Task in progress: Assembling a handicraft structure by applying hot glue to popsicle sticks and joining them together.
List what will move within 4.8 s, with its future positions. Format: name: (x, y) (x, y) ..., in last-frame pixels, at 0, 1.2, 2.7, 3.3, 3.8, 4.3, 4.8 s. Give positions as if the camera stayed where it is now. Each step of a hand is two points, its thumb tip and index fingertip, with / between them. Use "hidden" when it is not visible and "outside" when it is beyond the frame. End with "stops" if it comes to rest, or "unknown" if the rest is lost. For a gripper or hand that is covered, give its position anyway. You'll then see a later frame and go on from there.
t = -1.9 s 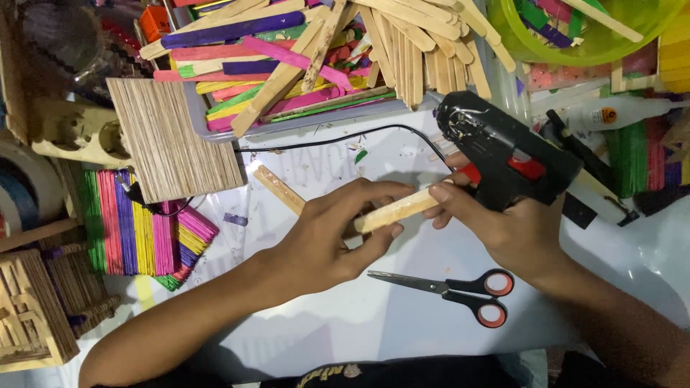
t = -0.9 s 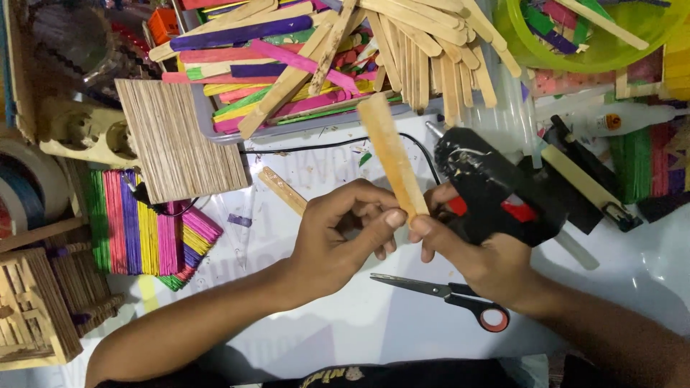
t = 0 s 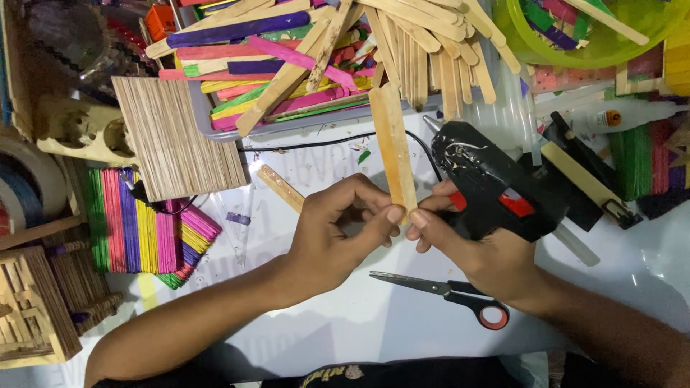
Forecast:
black hot glue gun: (494, 179) (489, 173) (534, 169) (560, 151) (555, 149) (542, 156) (523, 159)
glued plain popsicle stick strip: (395, 153) (388, 158) (436, 137) (460, 124) (455, 127) (439, 143) (422, 154)
left hand: (396, 215)/(390, 212) (400, 215)/(406, 213) (389, 205)/(380, 191) (378, 209)/(380, 196) (378, 216)/(370, 202) (376, 216)/(384, 213) (367, 210)/(367, 196)
right hand: (420, 219)/(430, 199) (413, 208)/(421, 206) (439, 198)/(441, 207) (463, 190)/(486, 165) (462, 193)/(483, 166) (457, 202)/(469, 176) (451, 205)/(458, 181)

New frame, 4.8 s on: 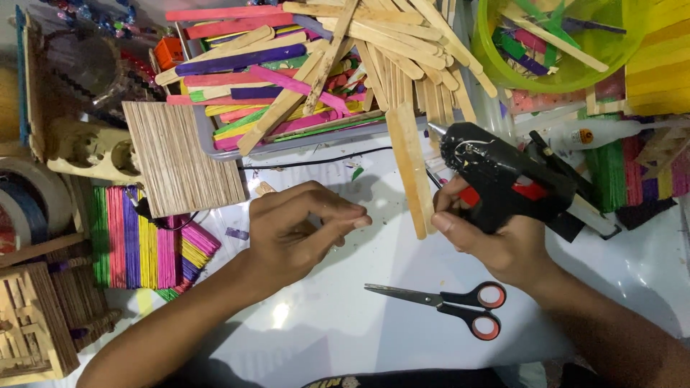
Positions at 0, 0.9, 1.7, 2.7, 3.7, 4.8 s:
black hot glue gun: (502, 175) (506, 178) (506, 183) (452, 235) (441, 234) (425, 237)
glued plain popsicle stick strip: (411, 170) (411, 172) (406, 177) (404, 163) (407, 159) (399, 157)
left hand: (359, 223)/(359, 210) (380, 271)/(380, 262) (389, 291)/(393, 247) (351, 200)/(350, 196) (348, 206)/(346, 203) (347, 195)/(344, 194)
right hand: (439, 218)/(445, 195) (437, 219)/(441, 205) (435, 228)/(444, 215) (427, 241)/(438, 206) (425, 226)/(427, 219) (419, 227)/(433, 202)

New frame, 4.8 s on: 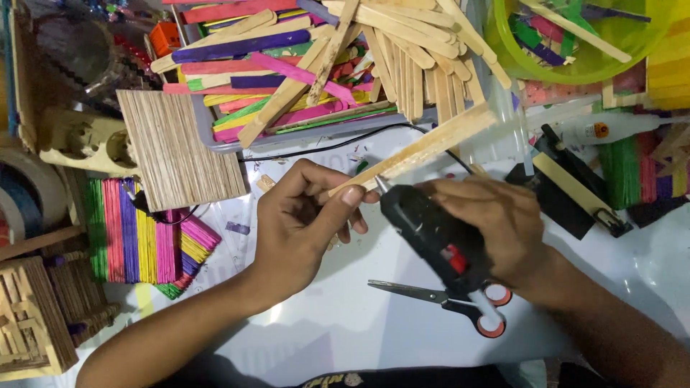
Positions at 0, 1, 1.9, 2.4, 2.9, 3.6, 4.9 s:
black hot glue gun: (433, 235) (436, 226) (432, 228) (492, 192) (444, 219) (442, 220) (444, 235)
glued plain popsicle stick strip: (411, 153) (410, 148) (409, 151) (403, 145) (410, 145) (419, 132) (430, 144)
left hand: (355, 193)/(352, 191) (351, 186)/(353, 187) (350, 191)/(351, 191) (345, 187)/(346, 191) (350, 190)/(352, 189) (350, 194)/(364, 179) (351, 203)/(364, 186)
right hand: (427, 225)/(443, 200) (429, 204)/(451, 186) (428, 209)/(443, 190) (489, 190)/(479, 168) (424, 206)/(433, 188) (426, 213)/(436, 202) (436, 203)/(446, 193)

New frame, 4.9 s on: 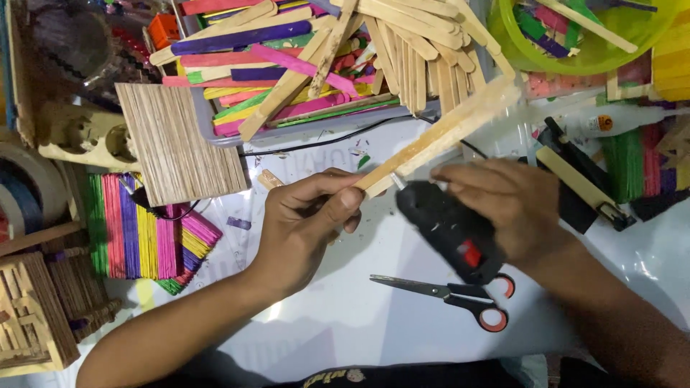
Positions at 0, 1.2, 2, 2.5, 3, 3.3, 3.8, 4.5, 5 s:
black hot glue gun: (448, 230) (440, 226) (487, 190) (495, 183) (573, 206) (551, 171) (526, 192) (521, 182) (540, 172)
glued plain popsicle stick strip: (436, 137) (437, 141) (426, 133) (425, 133) (421, 150) (418, 178) (404, 188) (402, 141) (391, 134)
left hand: (354, 197)/(368, 180) (354, 193)/(367, 182) (350, 188)/(362, 174) (349, 188)/(363, 175) (341, 169)/(349, 176) (343, 171)/(349, 179) (340, 163)/(347, 170) (437, 208)/(427, 194) (389, 198)/(386, 201)
right hand: (440, 197)/(450, 188) (441, 204)/(451, 185) (502, 168)/(482, 158) (487, 177)/(478, 172) (532, 166)/(492, 172) (495, 176)/(472, 167) (467, 192)/(457, 179) (452, 190)/(449, 178) (486, 177)/(476, 171)

